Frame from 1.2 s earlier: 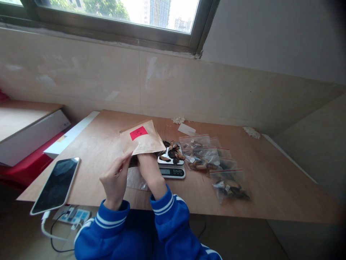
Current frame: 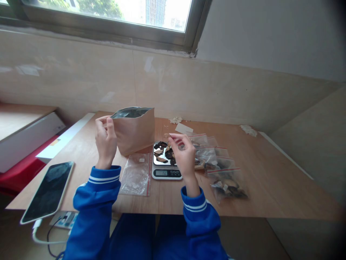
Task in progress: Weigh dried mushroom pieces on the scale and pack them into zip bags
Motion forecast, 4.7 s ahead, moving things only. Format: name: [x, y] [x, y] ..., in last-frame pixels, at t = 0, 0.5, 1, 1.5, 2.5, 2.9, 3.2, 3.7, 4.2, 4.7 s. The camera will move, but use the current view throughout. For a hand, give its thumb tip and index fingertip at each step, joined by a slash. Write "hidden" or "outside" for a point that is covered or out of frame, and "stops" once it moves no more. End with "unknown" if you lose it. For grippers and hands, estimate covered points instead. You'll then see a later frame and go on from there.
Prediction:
clear zip bag with red seal: [136, 174] [136, 174] [136, 174] [136, 168] [160, 160] [143, 156] [144, 157] [144, 160] [146, 159] [150, 161]
left hand: [108, 118]/[111, 119] [113, 128]/[115, 128] [150, 179]/[144, 179] [143, 174]/[142, 181] [140, 156]/[139, 168] [135, 149]/[134, 161] [138, 149]/[135, 161] [139, 151]/[137, 163] [141, 152]/[140, 163] [146, 152]/[145, 163]
right hand: [170, 138]/[169, 136] [141, 110]/[137, 112] [184, 159]/[178, 157] [164, 172]/[159, 171] [178, 155]/[176, 159] [171, 156]/[170, 148] [170, 158]/[168, 150] [171, 158]/[170, 153] [174, 154]/[170, 153] [166, 144]/[163, 144]

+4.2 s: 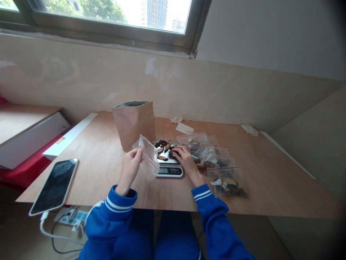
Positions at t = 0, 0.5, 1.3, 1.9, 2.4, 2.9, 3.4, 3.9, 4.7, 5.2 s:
handful of dried mushroom pieces: [172, 152] [163, 145] [146, 150] [146, 155] [149, 159] hidden hidden hidden hidden hidden
handful of dried mushroom pieces: [162, 156] [162, 156] [162, 156] [167, 151] [163, 145] [151, 143] [147, 145] hidden hidden hidden
handful of dried mushroom pieces: [161, 144] [161, 144] [161, 144] [161, 144] [161, 144] [161, 144] [161, 144] [161, 144] [161, 144] [145, 150]
right hand: [174, 152]/[170, 151] [166, 142]/[164, 142] [158, 157]/[164, 141] [168, 154]/[165, 152] [168, 140]/[165, 141] [153, 144]/[149, 141] [148, 149]/[145, 147] [157, 143]/[157, 137] [162, 143]/[161, 144] [144, 145]/[146, 149]

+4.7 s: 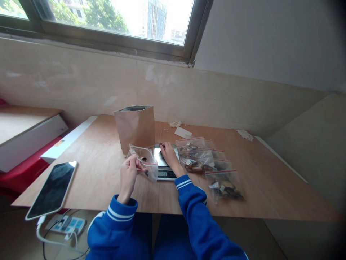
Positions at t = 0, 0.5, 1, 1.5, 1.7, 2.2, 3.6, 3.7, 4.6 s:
clear zip bag with red seal: [144, 163] [148, 164] [144, 164] [146, 163] [146, 163] [145, 161] [153, 162] [157, 163] [165, 172]
handful of dried mushroom pieces: [162, 147] [148, 152] hidden hidden hidden hidden hidden hidden hidden
small dark mushroom piece: hidden hidden [168, 156] [168, 155] [166, 147] hidden hidden hidden hidden
left hand: [137, 154]/[137, 165] [143, 155]/[144, 167] [136, 155]/[136, 166] [139, 155]/[139, 166] [140, 155]/[140, 167] [141, 156]/[141, 168] [142, 157]/[148, 165] [139, 156]/[144, 158] [150, 156]/[152, 163]
right hand: [161, 146]/[161, 147] [145, 148]/[147, 152] [165, 157]/[166, 147] [171, 156]/[169, 155] [166, 149]/[167, 148] [165, 147]/[161, 147] [166, 159]/[160, 161] [174, 156]/[166, 158] [186, 164]/[182, 166]

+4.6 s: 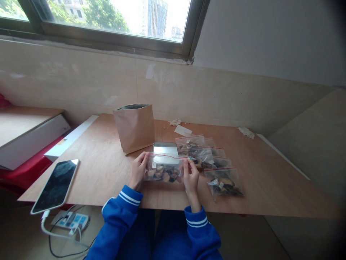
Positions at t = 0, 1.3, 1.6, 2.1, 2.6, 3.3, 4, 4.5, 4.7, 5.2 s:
clear zip bag with red seal: [164, 169] [166, 173] [166, 174] [166, 173] [165, 175] [166, 175] [163, 177] [163, 178] stops
left hand: [149, 153]/[151, 160] [152, 162]/[153, 162] [153, 161]/[153, 162] [154, 162]/[155, 161] [154, 162]/[153, 162] [156, 165]/[156, 164] [157, 171]/[159, 169] [159, 172]/[161, 173] stops
right hand: [185, 161]/[181, 163] [187, 164]/[185, 163] [187, 164]/[185, 163] [182, 164]/[181, 164] [182, 166]/[181, 166] [180, 167]/[179, 166] [163, 170]/[159, 170] [168, 170]/[162, 173] [169, 171]/[165, 175] [170, 171]/[167, 176]

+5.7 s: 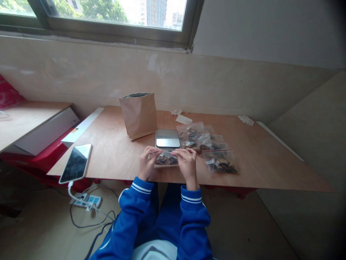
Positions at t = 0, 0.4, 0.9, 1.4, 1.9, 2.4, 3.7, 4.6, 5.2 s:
clear zip bag with red seal: [167, 159] [167, 157] [167, 158] [202, 158] [199, 153] [198, 152] [197, 153] [149, 144] [147, 147]
left hand: [161, 152]/[161, 152] [155, 149]/[157, 149] [148, 147]/[154, 151] [141, 146]/[146, 146] [137, 134]/[121, 128] [138, 135]/[130, 130] unknown
right hand: [176, 151]/[171, 154] [179, 151]/[174, 154] [184, 150]/[180, 155] [222, 143]/[216, 151] [206, 145]/[209, 140] [204, 144]/[205, 141] [195, 145]/[192, 138] [151, 146]/[150, 150] [148, 149]/[148, 150]

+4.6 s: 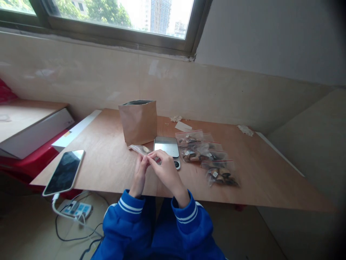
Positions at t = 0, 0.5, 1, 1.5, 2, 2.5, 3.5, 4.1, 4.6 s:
clear zip bag with red seal: [146, 154] [144, 156] [145, 159] [159, 156] [149, 148] [153, 148] [150, 153] [149, 153] [147, 154]
left hand: [146, 156]/[151, 154] [142, 156]/[148, 154] [148, 158]/[150, 163] [140, 157]/[142, 167] [138, 144]/[149, 141] unknown
right hand: [148, 157]/[147, 161] [145, 160]/[144, 161] [150, 159]/[147, 162] [172, 144]/[172, 147] [155, 144]/[150, 140] [159, 143]/[154, 142] [144, 162]/[142, 154] [146, 159]/[142, 153] [141, 152]/[142, 150]

